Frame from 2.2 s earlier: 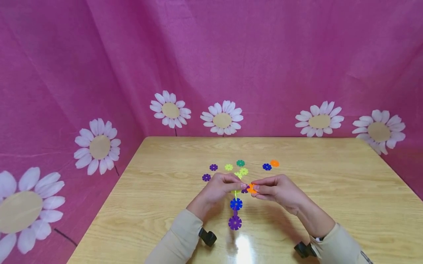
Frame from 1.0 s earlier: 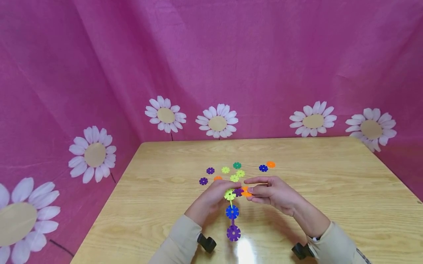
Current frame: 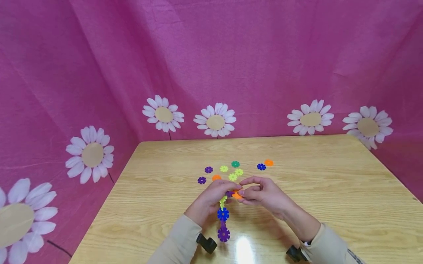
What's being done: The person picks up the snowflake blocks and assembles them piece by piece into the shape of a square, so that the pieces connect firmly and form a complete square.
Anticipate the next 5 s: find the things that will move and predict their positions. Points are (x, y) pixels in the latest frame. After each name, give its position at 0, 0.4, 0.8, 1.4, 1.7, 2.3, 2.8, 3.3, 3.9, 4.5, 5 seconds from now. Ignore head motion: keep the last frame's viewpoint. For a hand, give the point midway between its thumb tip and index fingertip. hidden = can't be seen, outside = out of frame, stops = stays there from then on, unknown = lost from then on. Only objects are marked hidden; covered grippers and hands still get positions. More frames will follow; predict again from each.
orange snowflake block: (237, 195) (234, 188) (235, 186) (236, 188) (236, 189) (235, 188) (235, 188) (234, 188) (235, 189) (235, 191) (234, 193)
blue snowflake block: (261, 166) (261, 166) (261, 166) (261, 165) (261, 165) (259, 168) (254, 177) (251, 180) (245, 185) (243, 187) (242, 189)
left hand: (243, 185) (239, 179) (239, 178) (240, 178) (239, 179) (239, 179) (239, 179) (237, 178) (238, 180) stops
right hand: (242, 186) (251, 178) (259, 167) (263, 165) (263, 164) (259, 165) (256, 174) (253, 177) (247, 182) (246, 184) (244, 187)

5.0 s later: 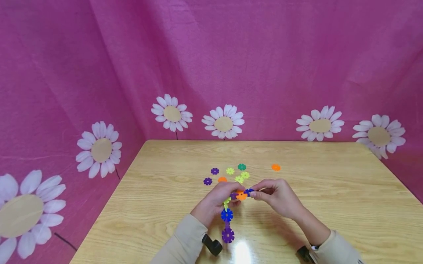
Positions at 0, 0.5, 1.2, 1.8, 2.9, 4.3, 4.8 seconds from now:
yellow-green snowflake block: (245, 175) (245, 175) (245, 175) (245, 175) (244, 174) (255, 181) (253, 186)
right hand: (251, 190) (255, 187) (251, 190) (253, 186) (247, 174) (257, 177) (257, 181)

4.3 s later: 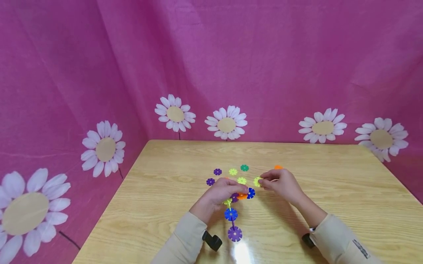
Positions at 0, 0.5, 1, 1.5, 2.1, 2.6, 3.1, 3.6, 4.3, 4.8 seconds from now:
multicolored snowflake block chain: (231, 211) (229, 210) (229, 211) (228, 214) (232, 213) (235, 213) (239, 224) (239, 225) (236, 221) (236, 221)
orange snowflake block: (243, 197) (241, 195) (241, 196) (241, 198) (243, 195) (245, 197) (244, 205) (245, 206) (241, 203) (241, 202)
yellow-green snowflake block: (258, 182) (256, 187) (256, 190) (254, 192) (256, 188) (256, 190) (255, 195) (255, 196) (251, 192) (250, 191)
left hand: (249, 187) (248, 187) (248, 188) (250, 189) (250, 183) (249, 182) (258, 191) (256, 191) (251, 188) (250, 187)
right hand: (260, 178) (260, 182) (259, 184) (257, 187) (260, 183) (259, 184) (255, 187) (257, 188) (279, 169) (278, 167)

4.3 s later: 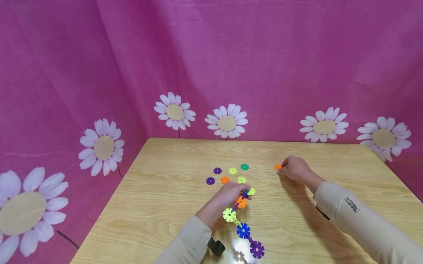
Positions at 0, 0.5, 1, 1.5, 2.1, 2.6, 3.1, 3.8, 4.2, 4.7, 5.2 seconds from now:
yellow-green snowflake block: (251, 191) (250, 190) (250, 191) (249, 189) (248, 187) (245, 186) (246, 187) (243, 189) (243, 190) (243, 188) hidden
orange snowflake block: (279, 167) (279, 166) (277, 166) (273, 171) (265, 179) (257, 185) (255, 187) (250, 189) (249, 190) (251, 188) (253, 189)
left hand: (252, 188) (250, 187) (250, 187) (249, 186) (248, 184) (245, 182) (247, 183) (248, 183) (248, 183) (249, 184) (253, 183)
right hand: (280, 169) (279, 166) (278, 164) (275, 168) (267, 176) (259, 182) (257, 185) stops

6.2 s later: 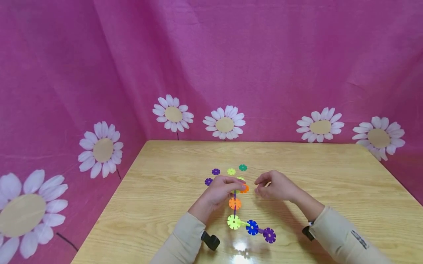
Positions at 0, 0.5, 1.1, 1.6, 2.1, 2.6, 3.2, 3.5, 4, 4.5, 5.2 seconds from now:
yellow-green snowflake block: (241, 179) (241, 179) (240, 178) (240, 178) (247, 183) (253, 187) (252, 187) (253, 187) (255, 190) (252, 191) (250, 191)
right hand: (256, 185) (243, 177) (241, 178) (243, 176) (250, 179) (255, 182) (255, 181) (256, 182) (256, 185) stops

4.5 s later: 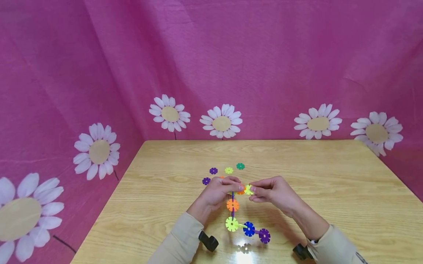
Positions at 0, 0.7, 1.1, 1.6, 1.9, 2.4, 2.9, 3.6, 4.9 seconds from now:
multicolored snowflake block chain: (234, 223) (234, 222) (235, 221) (237, 221) (235, 220) (239, 221) (247, 220) (243, 224) (245, 232)
orange snowflake block: (233, 205) (231, 204) (232, 203) (233, 203) (232, 203) (234, 203) (241, 203) (239, 206) (239, 214)
blue snowflake block: (233, 196) (232, 194) (232, 194) (233, 194) (232, 193) (233, 194) (238, 195) (238, 197) (237, 205)

